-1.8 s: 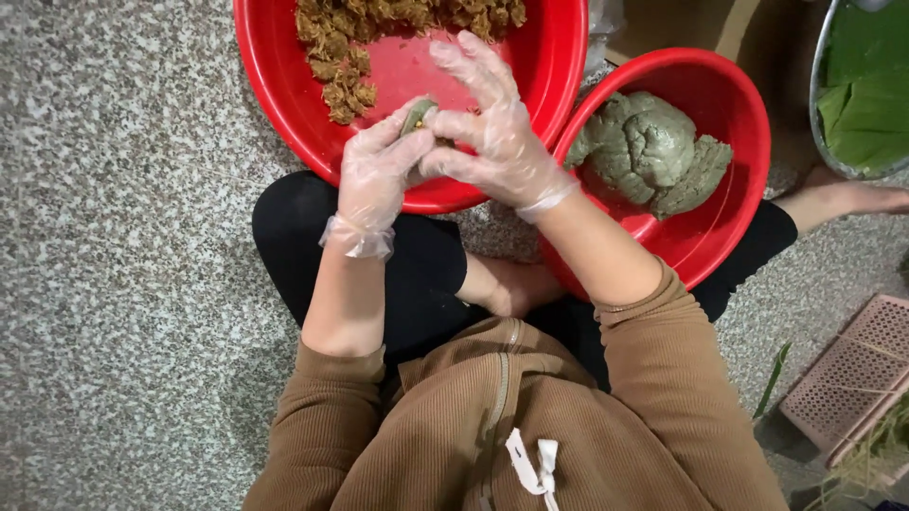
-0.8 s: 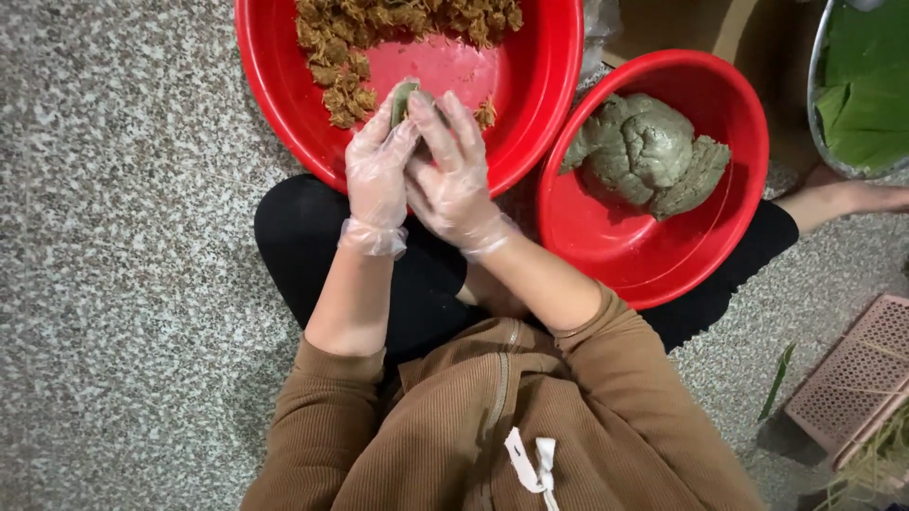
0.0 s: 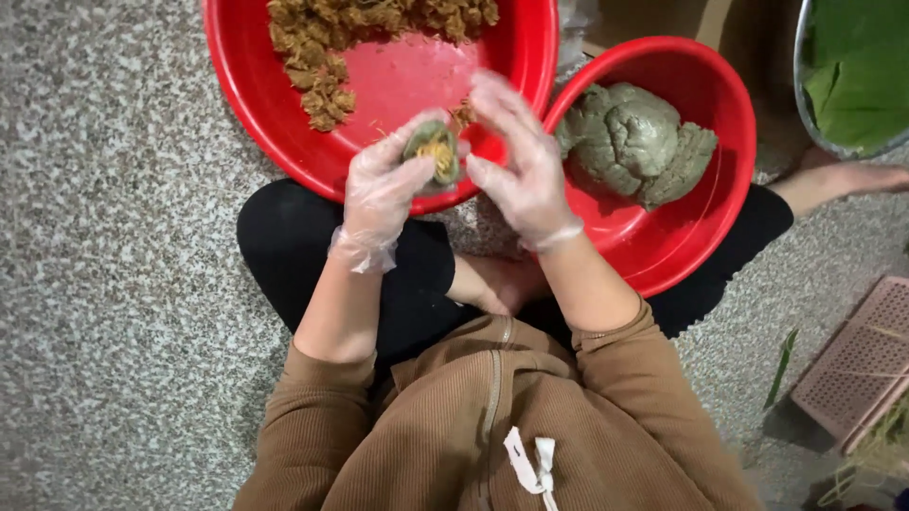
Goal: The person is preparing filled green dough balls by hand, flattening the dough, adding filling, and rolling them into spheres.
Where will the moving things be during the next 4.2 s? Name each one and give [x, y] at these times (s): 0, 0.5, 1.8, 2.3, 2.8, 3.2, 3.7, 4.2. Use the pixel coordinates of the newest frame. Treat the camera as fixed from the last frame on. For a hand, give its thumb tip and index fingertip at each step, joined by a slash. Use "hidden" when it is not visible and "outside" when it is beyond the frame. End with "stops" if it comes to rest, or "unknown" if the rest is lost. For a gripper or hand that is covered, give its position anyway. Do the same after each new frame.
filled green dough ball: [432, 153] [490, 196] [476, 185] [475, 185] [480, 179] [495, 190] [495, 194] [488, 196]
left hand: [433, 166]/[431, 115] [491, 206]/[497, 141] [480, 209]/[478, 144] [471, 189]/[470, 140] [480, 202]/[480, 142] [488, 196]/[502, 153] [481, 197]/[482, 140] [483, 210]/[497, 167]
right hand: [468, 167]/[462, 102] [490, 220]/[494, 168] [492, 202]/[480, 173] [477, 218]/[481, 160] [485, 202]/[485, 168] [496, 216]/[503, 173] [483, 214]/[502, 166] [482, 215]/[493, 178]

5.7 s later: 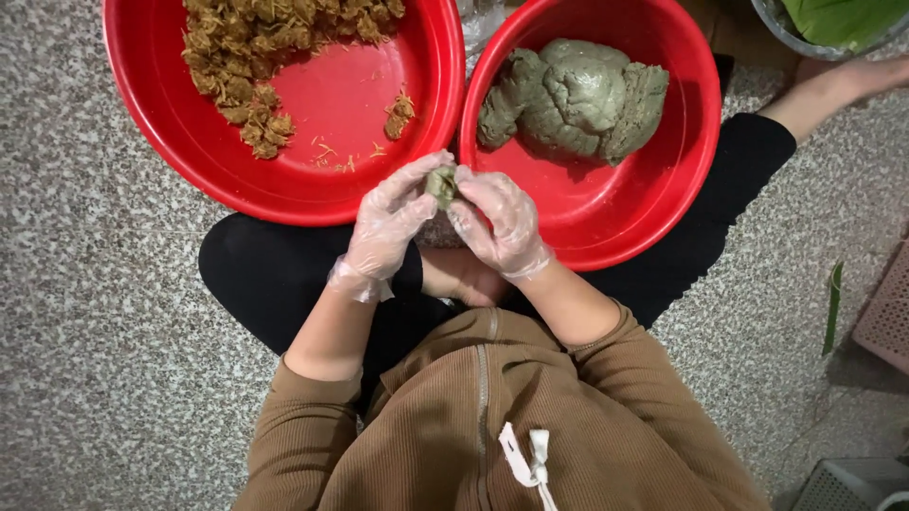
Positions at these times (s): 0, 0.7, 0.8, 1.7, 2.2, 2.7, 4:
filled green dough ball: [442, 185] [444, 190] [440, 186] [439, 190] [461, 189] [514, 214] [516, 225]
left hand: [441, 202]/[439, 156] [445, 204]/[450, 170] [440, 200]/[444, 165] [427, 178]/[439, 158] [462, 179]/[472, 169] [508, 215]/[530, 189] [512, 247]/[514, 210]
right hand: [450, 206]/[461, 180] [451, 194]/[461, 178] [447, 194]/[457, 178] [442, 216]/[444, 176] [476, 236]/[494, 176] [507, 235]/[513, 212] [512, 254]/[533, 207]

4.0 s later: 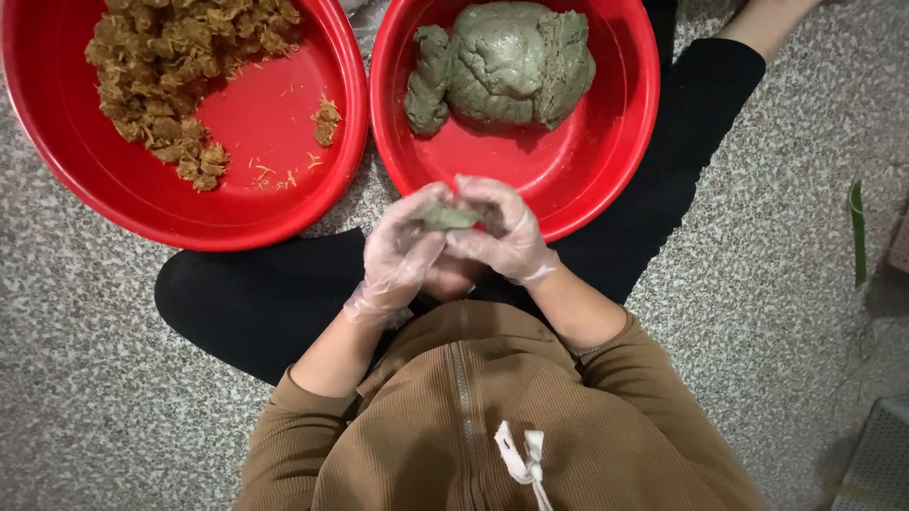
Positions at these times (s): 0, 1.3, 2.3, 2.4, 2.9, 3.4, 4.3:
filled green dough ball: [447, 216] [427, 215] [446, 216] [446, 218] [441, 228] [446, 229] [439, 223]
left hand: [447, 239]/[440, 202] [440, 227]/[429, 194] [446, 228]/[451, 191] [458, 231]/[456, 202] [429, 206]/[436, 196] [438, 224]/[453, 218] [436, 245]/[441, 203]
right hand: [451, 245]/[462, 194] [444, 228]/[436, 216] [444, 225]/[445, 195] [444, 227]/[444, 200] [437, 245]/[437, 212] [436, 246]/[432, 219] [451, 229]/[447, 217]

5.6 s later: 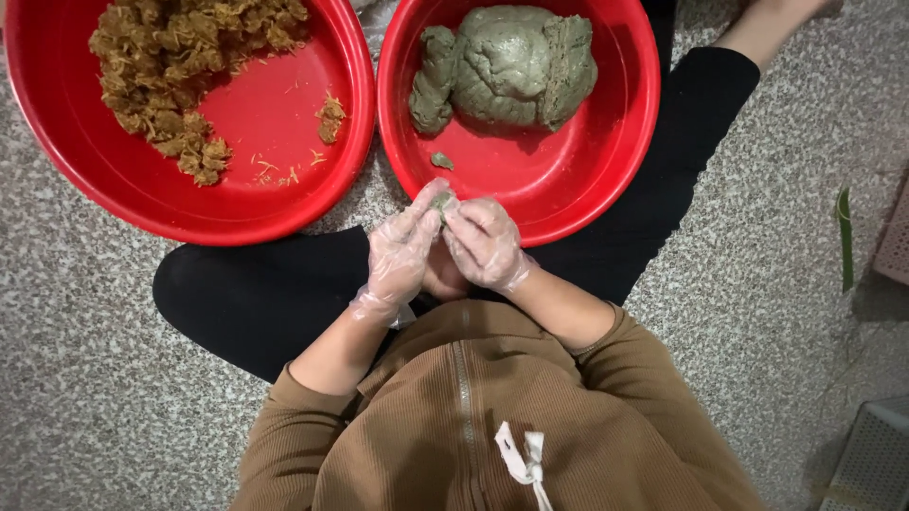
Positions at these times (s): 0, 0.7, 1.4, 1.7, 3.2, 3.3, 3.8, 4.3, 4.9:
filled green dough ball: [443, 206] [446, 213] [443, 220] [437, 217] [449, 211] [450, 213] [450, 220] [432, 222] [436, 224]
tiny green dough crumb: hidden hidden hidden hidden hidden [467, 219] [454, 183] [442, 148] [442, 148]
left hand: [438, 215]/[435, 185] [430, 206]/[445, 183] [458, 230]/[462, 192] [421, 196]/[445, 183] [444, 229]/[439, 187] [454, 236]/[449, 196] [472, 234]/[464, 208] [432, 210]/[443, 208] [456, 241]/[443, 181]
right hand: [443, 229]/[440, 211] [436, 236]/[442, 187] [454, 221]/[447, 216] [448, 221]/[448, 184] [457, 227]/[467, 202] [462, 223]/[467, 212] [494, 177]/[489, 185] [465, 197]/[463, 179] [442, 222]/[439, 205]

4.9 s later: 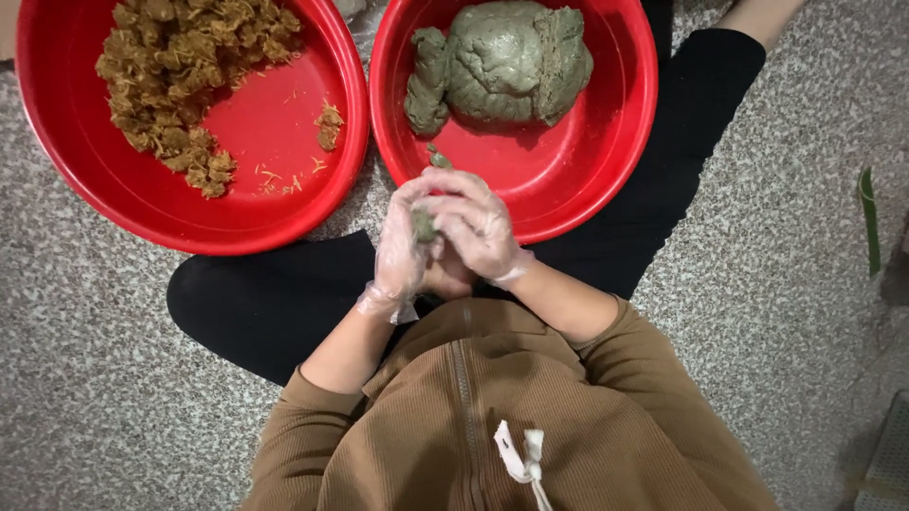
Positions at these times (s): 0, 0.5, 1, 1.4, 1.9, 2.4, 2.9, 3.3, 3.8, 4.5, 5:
filled green dough ball: [423, 226] [426, 227] [396, 203] [388, 194] [410, 207] [414, 212] [407, 213] [398, 198] [404, 220] hidden hidden
small green dough scrap: [440, 162] [440, 162] [440, 162] [448, 170] [458, 180] [469, 190] [423, 147] stops
left hand: [444, 242]/[429, 182] [410, 201]/[427, 176] [380, 184]/[382, 176] [371, 185]/[385, 161] [391, 206]/[408, 170] [419, 212]/[419, 184] [407, 208]/[411, 181] [408, 200]/[400, 170] [390, 189]/[409, 184] [384, 172]/[416, 180] [357, 189]/[438, 173]
right hand: [429, 223]/[425, 206] [431, 214]/[426, 208] [456, 159]/[451, 145] [443, 173]/[442, 153] [417, 221]/[410, 200] [435, 212]/[439, 198] [419, 224]/[408, 199] [412, 230]/[404, 198] [405, 234]/[391, 196] [430, 215]/[423, 175] [418, 216]/[416, 205]

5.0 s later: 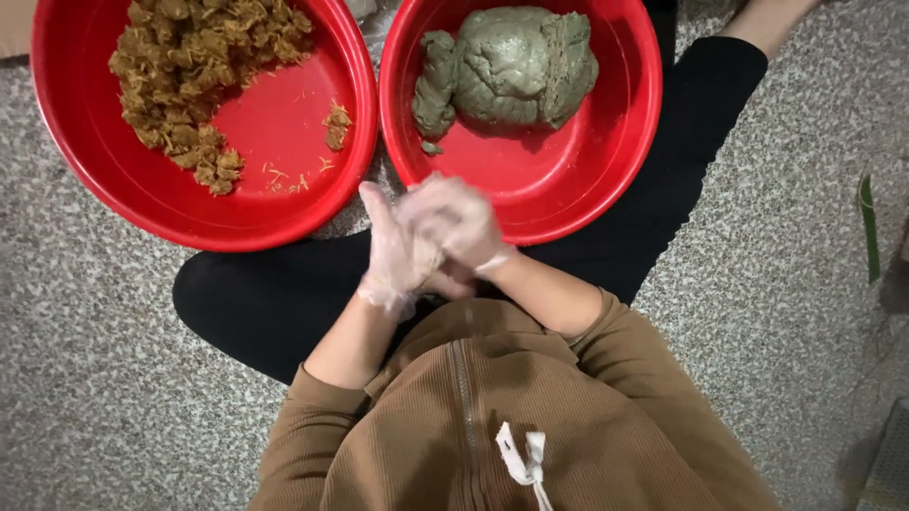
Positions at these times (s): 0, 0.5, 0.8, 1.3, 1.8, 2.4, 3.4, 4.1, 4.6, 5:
filled green dough ball: hidden hidden hidden [407, 226] [405, 208] [427, 218] [411, 216] [412, 205] stops
left hand: [353, 188]/[434, 173] [367, 179]/[427, 154] [374, 183]/[421, 181] [406, 187]/[422, 177] [383, 187]/[394, 146] [363, 180]/[427, 159] [400, 187]/[395, 149] [396, 175]/[419, 164] [390, 187]/[418, 186] [383, 180]/[418, 176]
right hand: [414, 214]/[412, 204] [437, 193]/[406, 193] [419, 194]/[403, 151] [433, 198]/[416, 162] [401, 210]/[396, 174] [432, 196]/[403, 192] [416, 224]/[406, 171] [410, 209]/[401, 183] [419, 211]/[405, 176] [412, 232]/[408, 171]

